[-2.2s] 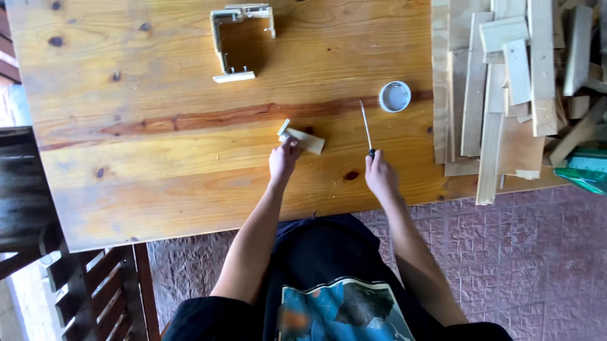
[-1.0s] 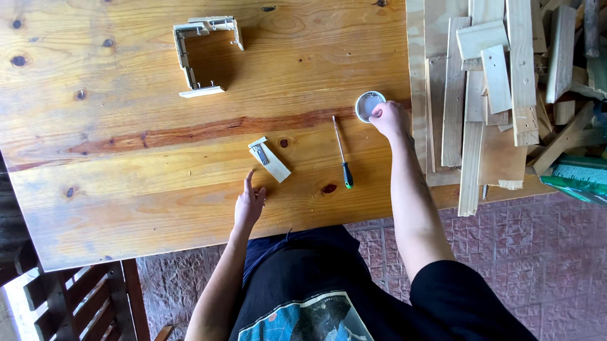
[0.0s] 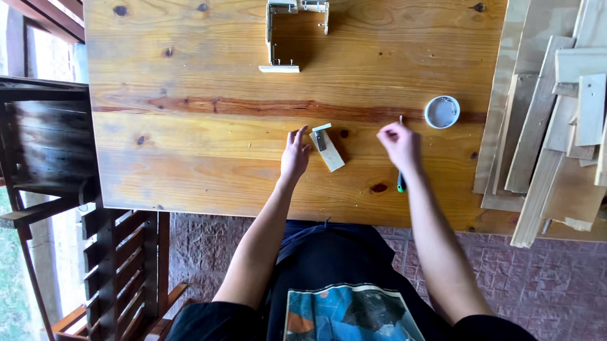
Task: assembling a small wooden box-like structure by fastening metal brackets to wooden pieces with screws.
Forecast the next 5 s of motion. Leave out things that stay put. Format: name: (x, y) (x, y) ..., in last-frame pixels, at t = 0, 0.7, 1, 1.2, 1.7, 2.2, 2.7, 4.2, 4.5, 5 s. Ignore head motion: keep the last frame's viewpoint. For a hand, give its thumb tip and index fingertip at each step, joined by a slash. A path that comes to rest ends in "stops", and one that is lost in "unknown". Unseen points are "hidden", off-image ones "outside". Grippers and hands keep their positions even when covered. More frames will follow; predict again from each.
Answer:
screwdriver with black and green handle: (400, 170) (400, 170) (400, 170) (400, 170) (400, 170) (400, 170) (356, 161) (328, 139) hidden hidden
left hand: (310, 147)/(307, 125) (308, 142)/(311, 127) (309, 141)/(309, 126) (310, 142)/(309, 126) (316, 143)/(314, 136) stops
right hand: (380, 131)/(381, 132) (316, 139)/(317, 136) (317, 138)/(318, 136) (314, 137)/(316, 137) (317, 136)/(317, 137) (374, 159)/(403, 153) (364, 170)/(369, 164) (337, 143)/(338, 143) (321, 140)/(317, 141) (320, 141)/(318, 134)

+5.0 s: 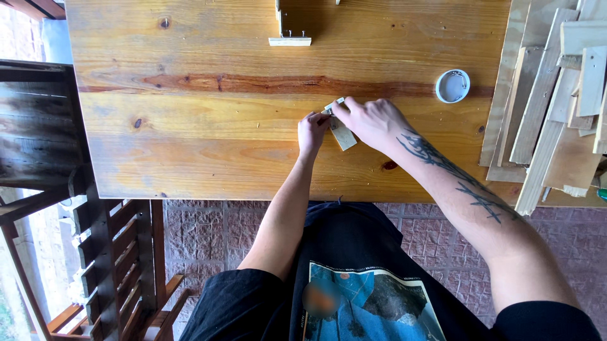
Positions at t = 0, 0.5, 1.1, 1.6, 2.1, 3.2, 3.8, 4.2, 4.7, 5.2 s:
screwdriver with black and green handle: hidden hidden (343, 118) (348, 117) (346, 117) hidden (348, 119) (417, 143) (414, 146) (419, 148)
L-shaped wooden piece with metal bracket: (341, 128) (341, 129) (341, 128) (341, 128) (341, 127) (341, 129) (343, 126) (338, 127) (341, 128) (341, 144)
left hand: (332, 120)/(331, 115) (332, 120)/(331, 116) (332, 120)/(330, 116) (331, 120)/(330, 116) (332, 121)/(331, 116) (332, 121)/(330, 118) (333, 121)/(331, 118) (326, 119)/(321, 108) (332, 112)/(327, 112) (326, 138)/(318, 145)
right hand: (349, 117)/(347, 110) (342, 122)/(340, 111) (340, 131)/(345, 122) (342, 124)/(346, 115) (345, 123)/(346, 117) (351, 121)/(354, 124) (358, 122)/(362, 120) (422, 160)/(427, 161) (410, 162)/(426, 156) (341, 152)/(339, 145)

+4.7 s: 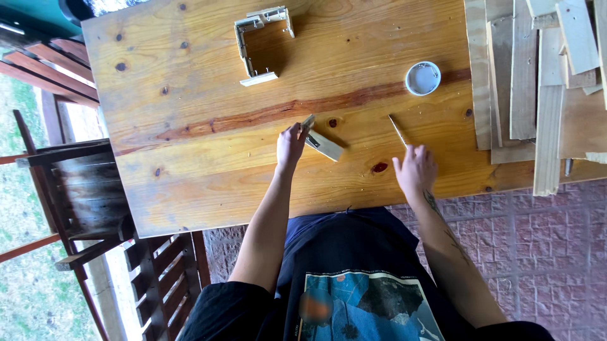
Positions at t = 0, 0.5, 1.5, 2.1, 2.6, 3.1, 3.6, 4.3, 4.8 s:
L-shaped wooden piece with metal bracket: (320, 141) (324, 156) (318, 149) (316, 139) (310, 52) (301, 42) (300, 44) (298, 45) (294, 43)
left hand: (307, 129)/(304, 129) (308, 153)/(304, 161) (303, 166)/(303, 163) (306, 158)/(305, 157) (300, 72)/(295, 70) (293, 64)/(287, 60) (292, 69)/(283, 51) (268, 82)/(236, 57) (253, 63)/(228, 45)
right hand: (394, 159)/(409, 150) (326, 164)/(323, 157) (319, 159)/(312, 152) (310, 166)/(311, 145) (305, 77)/(310, 68) (298, 63)/(300, 50) (299, 66)/(290, 33) (296, 69)/(290, 36) (300, 73)/(311, 46)

